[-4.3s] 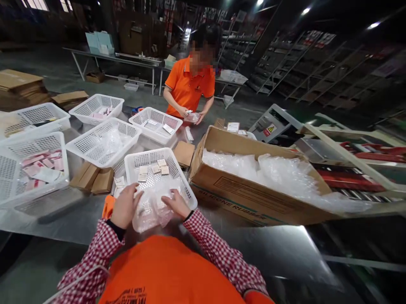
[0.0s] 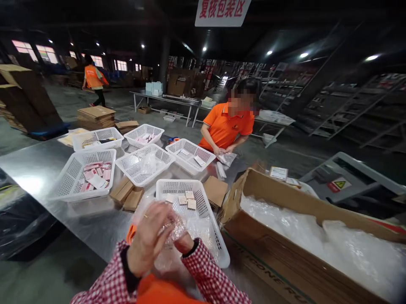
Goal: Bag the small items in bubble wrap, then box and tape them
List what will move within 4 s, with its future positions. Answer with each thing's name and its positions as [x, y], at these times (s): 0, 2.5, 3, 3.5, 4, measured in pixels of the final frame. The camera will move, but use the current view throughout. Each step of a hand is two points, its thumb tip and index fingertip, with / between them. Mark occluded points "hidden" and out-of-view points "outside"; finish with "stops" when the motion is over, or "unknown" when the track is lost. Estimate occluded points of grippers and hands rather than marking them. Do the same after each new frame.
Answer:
bubble wrap bag: [166, 225] [167, 202] [153, 210] [151, 208] [160, 227]
small cream box: hidden [159, 215] [172, 229] [164, 233] [166, 248]
left hand: [167, 220]/[169, 201] [163, 215]/[169, 209] [159, 220]/[166, 217] [150, 216]/[163, 210] [158, 214]/[159, 209]
right hand: [161, 214]/[157, 215] [178, 220]/[175, 214] [185, 218]/[178, 221] [185, 223]/[189, 205] [166, 264]/[163, 246]

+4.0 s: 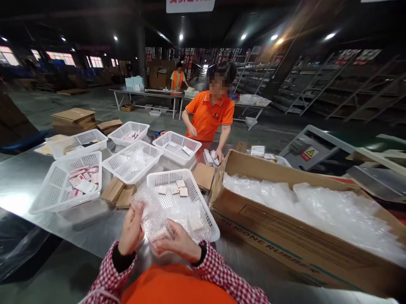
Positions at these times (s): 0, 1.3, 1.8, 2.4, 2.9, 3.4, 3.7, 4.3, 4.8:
bubble wrap bag: [154, 218] [180, 233] [167, 228] [167, 228] hidden hidden hidden hidden hidden
bubble wrap bag: hidden hidden [235, 180] [281, 163] [235, 175] [186, 201] [183, 221] [182, 230] [173, 222]
small cream box: [161, 236] [175, 237] [165, 231] [165, 231] hidden hidden hidden hidden hidden
small cream box: hidden hidden hidden hidden [286, 182] [216, 195] [203, 244] [207, 229] [199, 226]
left hand: [144, 204]/[147, 200] [184, 237]/[180, 214] unknown
right hand: [156, 247]/[155, 232] [198, 241]/[188, 232] [233, 179]/[232, 175] [291, 155]/[282, 154] [293, 175]/[282, 168] [219, 189]/[218, 187] [200, 245]/[189, 218] [209, 221]/[198, 207] [204, 217]/[194, 205]

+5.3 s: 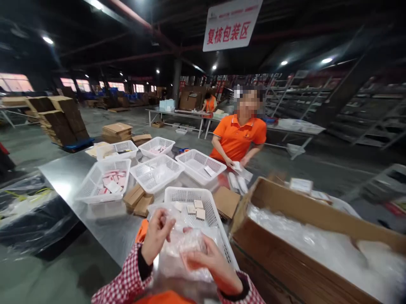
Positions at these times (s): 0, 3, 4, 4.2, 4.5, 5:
bubble wrap bag: [179, 241] [199, 252] [194, 238] [192, 247] [187, 262] [182, 275]
small cream box: [191, 258] [179, 247] [183, 259] [187, 276] [178, 287] [178, 277]
left hand: [176, 220]/[172, 218] [183, 230]/[184, 221] [179, 244]/[180, 246] [174, 247]/[173, 259] [165, 274]/[167, 278] [167, 287]/[181, 293]

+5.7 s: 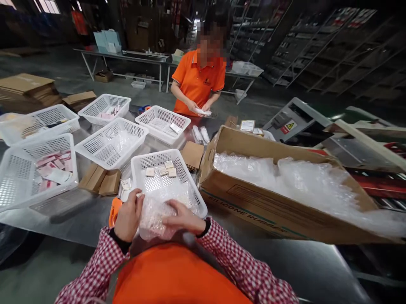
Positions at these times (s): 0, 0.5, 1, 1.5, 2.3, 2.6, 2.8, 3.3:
bubble wrap bag: hidden hidden hidden [245, 168] [168, 188] [152, 196] [148, 210] [157, 204]
small cream box: [159, 225] [151, 218] hidden hidden hidden hidden hidden hidden
left hand: [143, 196]/[142, 192] [146, 180]/[150, 177] unknown
right hand: [162, 222]/[161, 207] [158, 178]/[161, 173] [160, 165]/[159, 159] [241, 173]/[246, 171] [180, 170]/[179, 172] [163, 179]/[163, 181] [150, 192]/[152, 184] unknown

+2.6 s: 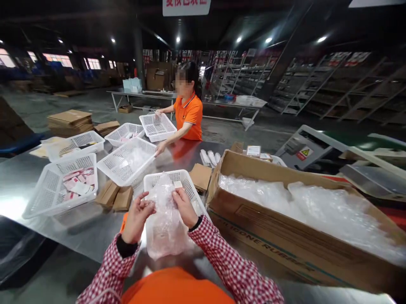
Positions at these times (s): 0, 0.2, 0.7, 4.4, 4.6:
bubble wrap bag: [163, 207] [159, 218] [166, 214] hidden [158, 200]
left hand: [154, 202]/[149, 193] [150, 199]/[145, 195] [165, 225]/[162, 205] unknown
right hand: [172, 192]/[172, 194] [161, 202]/[163, 196] unknown

